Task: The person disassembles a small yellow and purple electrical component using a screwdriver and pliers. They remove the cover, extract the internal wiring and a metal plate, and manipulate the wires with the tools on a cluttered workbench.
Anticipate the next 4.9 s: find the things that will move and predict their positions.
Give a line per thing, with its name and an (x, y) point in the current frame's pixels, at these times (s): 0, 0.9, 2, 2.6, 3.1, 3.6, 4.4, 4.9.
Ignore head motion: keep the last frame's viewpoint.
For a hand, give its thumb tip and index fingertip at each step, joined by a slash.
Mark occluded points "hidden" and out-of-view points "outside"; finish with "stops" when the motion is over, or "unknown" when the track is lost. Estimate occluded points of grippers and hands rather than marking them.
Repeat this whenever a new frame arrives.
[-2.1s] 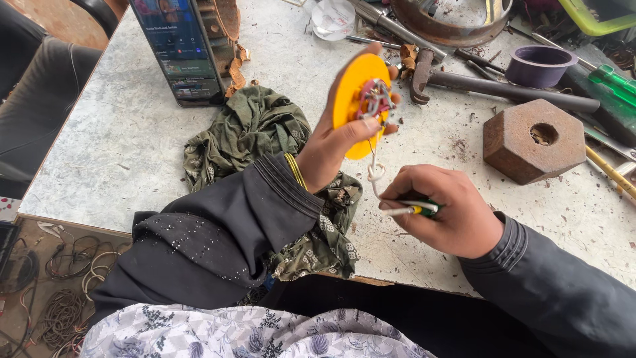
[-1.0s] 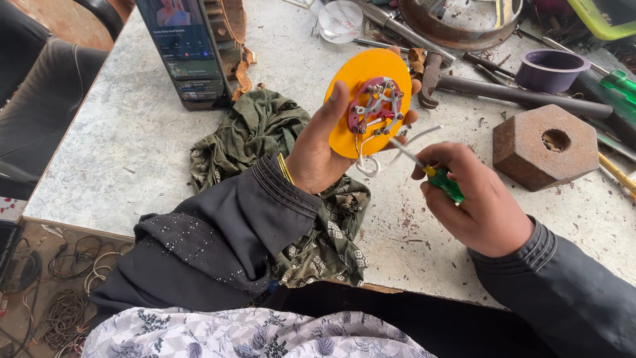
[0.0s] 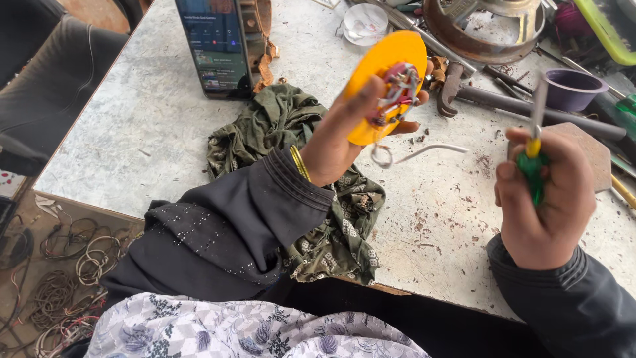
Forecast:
yellow plastic disc cover: (387, 87) (399, 107) (409, 116) (386, 104) (381, 96) (374, 85) (381, 94) (379, 92)
purple terminal ring with metal contacts and white wire: (396, 92) (412, 110) (419, 113) (395, 101) (391, 96) (384, 87) (390, 98) (387, 98)
small green-handled screwdriver with yellow collar: (534, 147) (410, 188) (394, 201) (402, 207) (431, 166) (435, 159) stops
left hand: (370, 86)/(410, 51) (397, 100)/(436, 84) (398, 101)/(431, 100) (378, 98)/(419, 87) (379, 100)/(413, 72) (332, 69)/(395, 59) (358, 73)/(401, 47) (352, 66)/(402, 52)
right hand: (503, 164)/(515, 136) (423, 203)/(404, 170) (415, 209)/(394, 181) (417, 207)/(393, 172) (435, 191)/(427, 143) (442, 178)/(429, 149) (441, 179)/(425, 148) (454, 171)/(431, 147)

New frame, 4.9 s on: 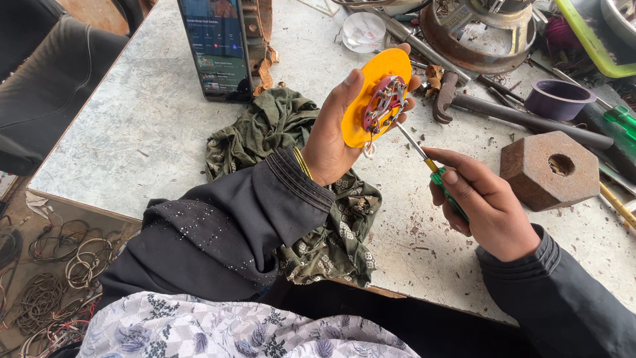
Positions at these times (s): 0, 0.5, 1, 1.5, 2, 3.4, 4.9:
yellow plastic disc cover: (377, 97) (380, 100) (381, 98) (380, 101) (382, 98) (381, 98) (389, 116)
purple terminal ring with metal contacts and white wire: (385, 103) (387, 109) (386, 108) (385, 109) (388, 106) (387, 108) (396, 126)
left hand: (351, 71)/(399, 59) (362, 80)/(407, 61) (362, 77)/(415, 64) (366, 72)/(416, 69) (359, 65)/(418, 63) (367, 78)/(411, 62) (386, 105)/(409, 81)
right hand: (449, 175)/(426, 152) (447, 177)/(427, 154) (449, 177)/(426, 156) (453, 169)/(434, 155) (452, 174)/(432, 157) (452, 174)/(432, 157) (438, 175)/(444, 162)

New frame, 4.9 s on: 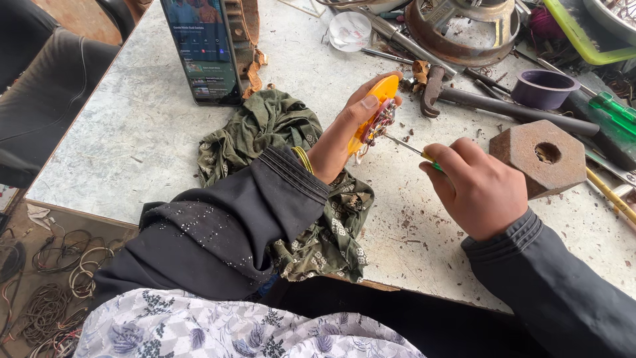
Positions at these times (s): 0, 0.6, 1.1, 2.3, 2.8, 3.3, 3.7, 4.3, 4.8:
small green-handled screwdriver with yellow collar: (426, 157) (420, 155) (422, 157) (429, 151) (428, 151) (427, 155) (426, 156) (436, 148) (440, 145)
left hand: (370, 101)/(392, 77) (375, 106)/(395, 72) (375, 109)/(396, 72) (377, 107)/(397, 72) (376, 102)/(394, 67) (376, 103)/(396, 67) (373, 103)/(395, 66) (375, 107)/(387, 69) (383, 109)/(395, 68)
right hand: (424, 167)/(429, 154) (422, 169)/(415, 149) (431, 173)/(419, 151) (437, 166)/(442, 152) (437, 169)/(441, 149) (430, 172)/(436, 152) (426, 172)/(429, 146) (434, 162)/(431, 140) (447, 159)/(436, 137)

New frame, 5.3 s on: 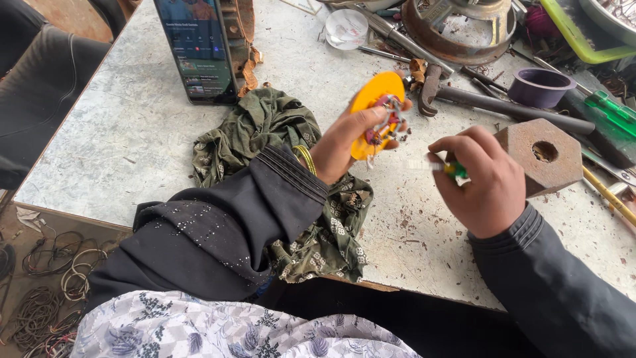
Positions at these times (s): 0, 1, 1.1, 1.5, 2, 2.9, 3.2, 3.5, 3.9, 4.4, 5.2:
yellow plastic disc cover: (377, 114) (395, 135) (395, 136) (393, 134) (370, 112) (405, 137) (405, 146) (408, 150) (410, 149) (399, 143) (371, 96)
purple terminal ring with metal contacts and white wire: (384, 119) (402, 139) (402, 139) (401, 137) (379, 111) (414, 149) (413, 158) (416, 163) (419, 162) (419, 160) (413, 125)
small green-handled screwdriver with yellow collar: (448, 168) (437, 179) (430, 184) (429, 179) (398, 213) (448, 178) (445, 180) (437, 190) (434, 196) (453, 179) (493, 136)
left hand: (379, 113)/(397, 84) (397, 131)/(423, 119) (403, 130)/(431, 124) (399, 130)/(426, 126) (373, 101)/(393, 90) (410, 169)/(432, 106) (410, 182)/(435, 110) (416, 181)/(441, 121) (419, 177)/(441, 124) (404, 141)/(421, 130) (358, 92)/(357, 51)
right hand: (433, 163)/(436, 149) (416, 165)/(422, 153) (415, 170)/(420, 153) (412, 169)/(419, 154) (386, 214)/(377, 193) (427, 157)/(429, 143) (427, 163)/(429, 147) (423, 182)/(427, 152) (420, 182)/(428, 157) (437, 159)/(445, 149) (469, 125)/(477, 122)

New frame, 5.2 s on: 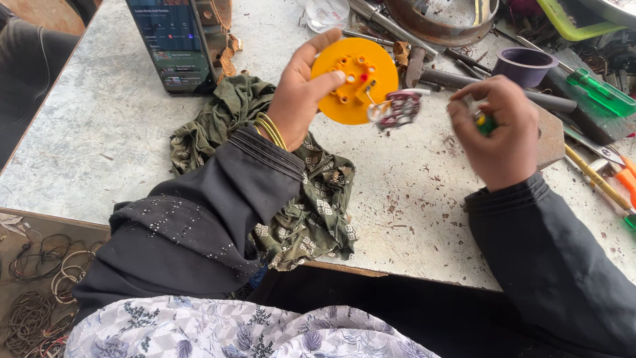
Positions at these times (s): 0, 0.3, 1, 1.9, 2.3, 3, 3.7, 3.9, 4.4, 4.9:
yellow plastic disc cover: (354, 81) (340, 86) (333, 98) (328, 91) (337, 102) (347, 122) (349, 106) (356, 105) (365, 125) (353, 110)
purple terminal ring with metal contacts and white wire: (399, 109) (368, 129) (356, 118) (358, 122) (364, 101) (394, 111) (406, 105) (400, 110) (392, 110) (397, 109)
small green-handled screwdriver with yellow collar: (479, 117) (486, 98) (434, 100) (546, 113) (556, 95) (437, 120) (456, 108) (447, 114) (445, 115) (431, 123)
left hand: (340, 77)/(338, 34) (330, 79)/(331, 42) (345, 92)/(341, 76) (362, 119)/(362, 100) (363, 103)/(355, 82) (369, 108)/(384, 77) (356, 137)/(357, 75) (361, 139)/(363, 64) (380, 116)/(387, 98) (395, 136)/(395, 106)
right hand: (455, 107)/(462, 104) (475, 95)/(471, 88) (442, 101)/(440, 96) (529, 129)/(539, 118) (530, 109)/(536, 101) (404, 128)/(412, 108) (420, 117)/(432, 102) (412, 123)/(421, 107) (411, 118)/(421, 100) (404, 121)/(413, 114)

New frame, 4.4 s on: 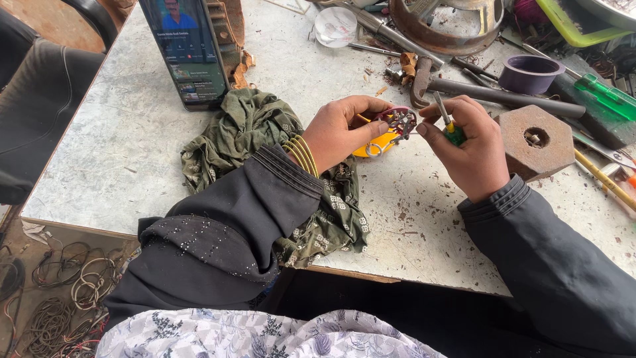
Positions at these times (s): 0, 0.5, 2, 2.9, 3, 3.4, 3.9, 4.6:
yellow plastic disc cover: (372, 137) (357, 124) (345, 126) stops
small green-handled screwdriver with yellow collar: (450, 127) (436, 134) (444, 132) (442, 135) (440, 137) (443, 137) (435, 147) (438, 142)
left hand: (386, 129)/(393, 110) (402, 148)/(401, 118) (399, 144)/(395, 119) (400, 147)/(393, 127) (400, 146)/(393, 127) (401, 146)/(395, 128) (403, 156)/(404, 91) (399, 159)/(408, 106)
right hand: (417, 130)/(426, 112) (410, 133)/(418, 126) (415, 132)/(411, 133) (413, 135)/(417, 131) (413, 135)/(418, 130) (413, 135)/(418, 131) (406, 144)/(408, 136) (408, 143)/(411, 143)

